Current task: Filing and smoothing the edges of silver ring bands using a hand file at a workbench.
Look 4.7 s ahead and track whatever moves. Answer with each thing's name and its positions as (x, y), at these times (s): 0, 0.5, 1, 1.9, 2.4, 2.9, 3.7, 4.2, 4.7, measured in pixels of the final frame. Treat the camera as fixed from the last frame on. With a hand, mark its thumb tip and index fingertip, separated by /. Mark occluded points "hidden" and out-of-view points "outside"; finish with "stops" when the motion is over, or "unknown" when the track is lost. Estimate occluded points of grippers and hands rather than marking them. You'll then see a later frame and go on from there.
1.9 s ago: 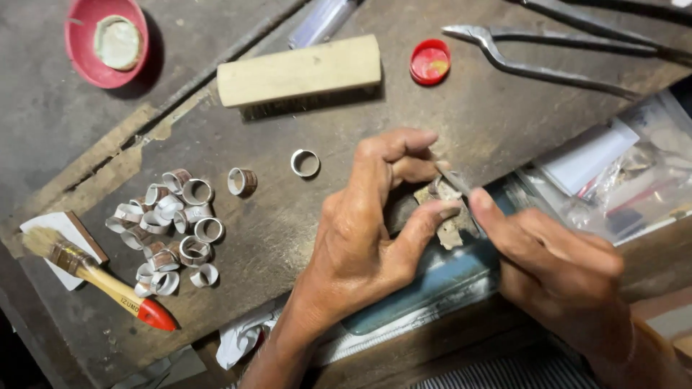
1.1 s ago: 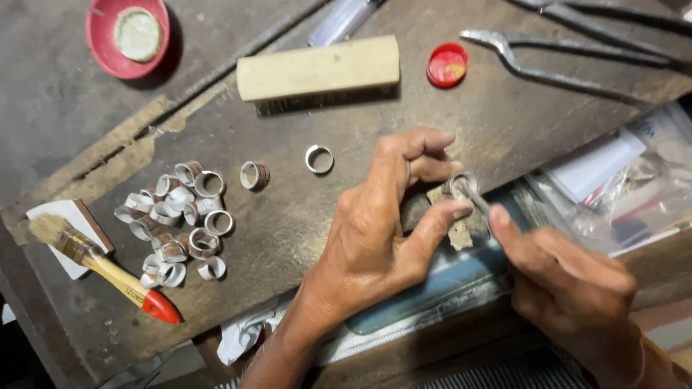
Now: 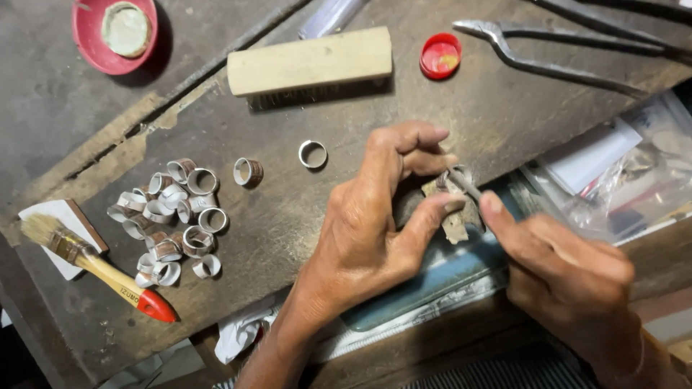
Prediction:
right hand: (517, 234)/(488, 201) (522, 242)/(491, 215) (513, 247)/(490, 219) (514, 244)/(492, 214) (535, 237)/(493, 210) (514, 241)/(499, 209) (510, 227)/(492, 194) (508, 223)/(492, 193) (519, 236)/(494, 211)

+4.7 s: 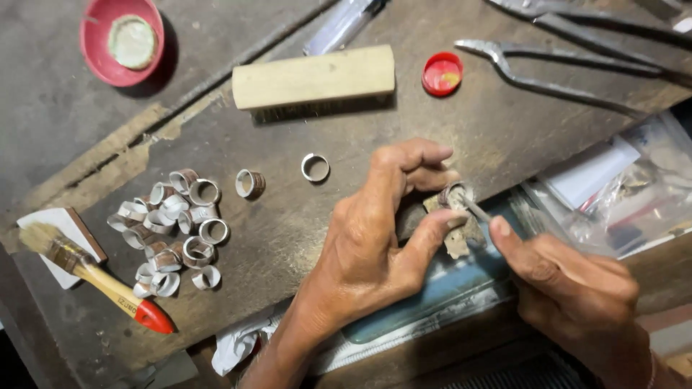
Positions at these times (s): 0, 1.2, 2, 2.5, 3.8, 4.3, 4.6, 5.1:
silver ring band: (456, 197) (459, 198) (460, 199) (452, 209) (426, 295) (422, 294) (416, 295) (412, 316)
thin hand file with red handle: (481, 215) (474, 205) (505, 166) (484, 168) (489, 160) (491, 159) (492, 161) (515, 166)
left hand: (458, 214)/(440, 154) (463, 216)/(441, 153) (462, 219)/(443, 153) (457, 227)/(456, 186) (439, 320)/(429, 284) (438, 317)/(423, 281) (432, 312)/(416, 283) (435, 327)/(412, 310)
right hand: (520, 251)/(495, 226) (504, 246)/(490, 212) (514, 201)/(522, 174) (527, 202)/(506, 183) (512, 193)/(505, 177) (509, 195)/(505, 177) (508, 199)/(508, 178) (536, 199)/(536, 172)

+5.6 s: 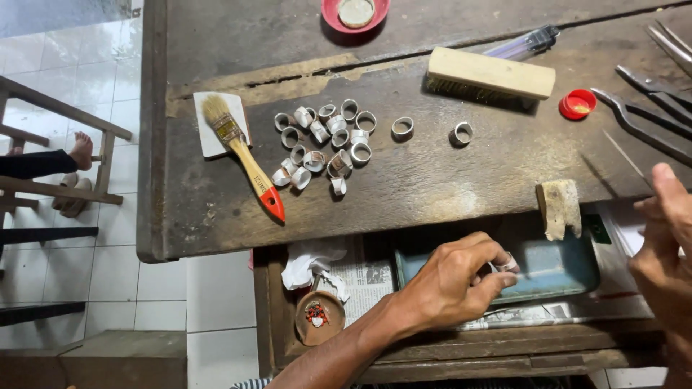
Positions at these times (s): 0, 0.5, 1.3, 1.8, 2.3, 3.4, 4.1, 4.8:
silver ring band: (504, 265) (505, 278) (500, 282) (493, 268) (512, 262) (529, 272) (518, 272) (520, 265)
thin hand file with red handle: (636, 168) (603, 144) hidden hidden hidden (681, 186) (589, 149) (601, 147)
wooden block scrub brush: (491, 75) (491, 75) (491, 75) (481, 74) (537, 119) (490, 143) (500, 148) (500, 148)
left hand: (512, 277)/(506, 275) (533, 305)/(502, 293) (521, 299)/(486, 290) (504, 284)/(502, 244) (525, 287)/(527, 261) (533, 293)/(535, 264) (542, 293)/(520, 262) (541, 282)/(528, 253)
right hand: (663, 206)/(662, 170) (645, 174)/(627, 149) (553, 110)/(544, 82) (491, 94)/(476, 54) (550, 134)/(551, 99) (494, 160)/(501, 120) (611, 147)/(620, 123) (617, 150)/(604, 132)

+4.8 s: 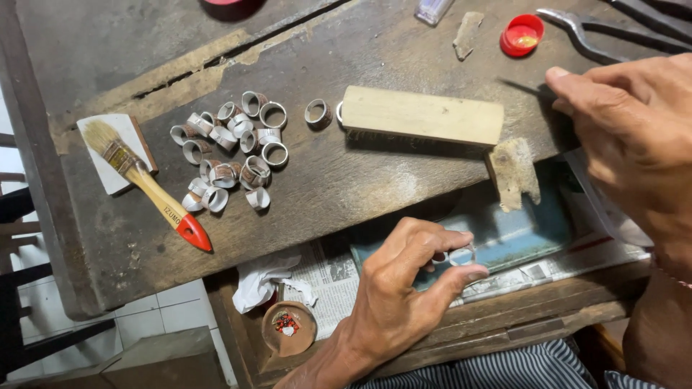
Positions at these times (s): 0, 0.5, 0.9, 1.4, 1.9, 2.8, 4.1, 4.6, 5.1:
silver ring band: (461, 256) (474, 252) (482, 237) (492, 238) (487, 233) (490, 237) hidden hidden (379, 212)
thin hand file with red handle: (546, 90) outside (520, 232) (642, 161) (626, 166) outside hidden (481, 49) (456, 97)
white paper packet: hidden (639, 157) (639, 157) (639, 157) (677, 137) outside hidden hidden hidden
left hand: (485, 272)/(467, 242) (482, 263)/(480, 233) (482, 246)/(479, 232) (495, 251)/(491, 229) (491, 246)/(487, 226) (492, 247)/(489, 229) (468, 277)/(503, 257) (403, 235)/(418, 214) (374, 232)/(404, 199)
right hand: (566, 88)/(545, 71) outside (530, 244)/(520, 207) (621, 220)/(659, 143) (636, 197)/(641, 151) (688, 181)/outside (522, 145)/(489, 106) (542, 81)/(489, 31) (464, 144)/(469, 78)

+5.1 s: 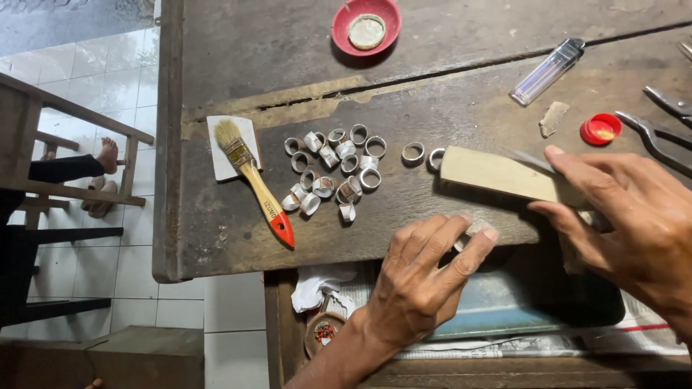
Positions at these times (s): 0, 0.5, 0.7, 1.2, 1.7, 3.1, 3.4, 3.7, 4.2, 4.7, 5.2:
thin hand file with red handle: (537, 163) (556, 90) (522, 109) (528, 144) (522, 156) (510, 224) (495, 241) (496, 241) (490, 255) (487, 255) (476, 248)
wooden block scrub brush: (512, 178) (522, 107) (507, 114) stops
left hand: (453, 258)/(489, 235) (467, 252)/(482, 230) (467, 247)/(482, 227) (482, 254)/(479, 219) (478, 245)/(476, 221) (465, 242)/(462, 210) (468, 244)/(455, 206) (470, 247)/(462, 196) (467, 248)/(457, 203) (466, 244)/(465, 207) (468, 245)/(462, 196)
right hand: (535, 203)/(553, 150) (539, 131)/(573, 90) (528, 136)/(544, 95) (561, 170)/(553, 139) (571, 176)/(544, 150) (571, 251)/(533, 231) (557, 297)/(521, 257) (554, 291)/(520, 261) (554, 304)/(515, 272) (559, 298)/(506, 269) (533, 303)/(496, 262)

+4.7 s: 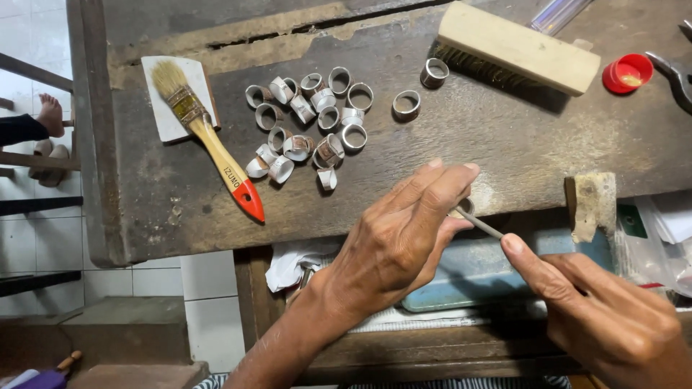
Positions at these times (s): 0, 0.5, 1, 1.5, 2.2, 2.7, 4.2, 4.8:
thin hand file with red handle: (487, 228) (472, 219) (483, 228) (467, 216) (465, 210) (463, 203) (481, 217) (485, 229)
left hand: (465, 217)/(470, 174) (468, 218)/(467, 161) (460, 209)/(460, 163) (460, 214)/(464, 173) (460, 211)/(462, 175) (459, 211)/(460, 175) (469, 218)/(457, 182) (464, 216)/(457, 179)
right hand: (564, 273)/(510, 244) (531, 277)/(496, 235) (560, 281)/(513, 240) (533, 274)/(492, 232) (540, 258)/(487, 223) (545, 239)/(479, 212) (583, 262)/(509, 234) (583, 269)/(513, 243)

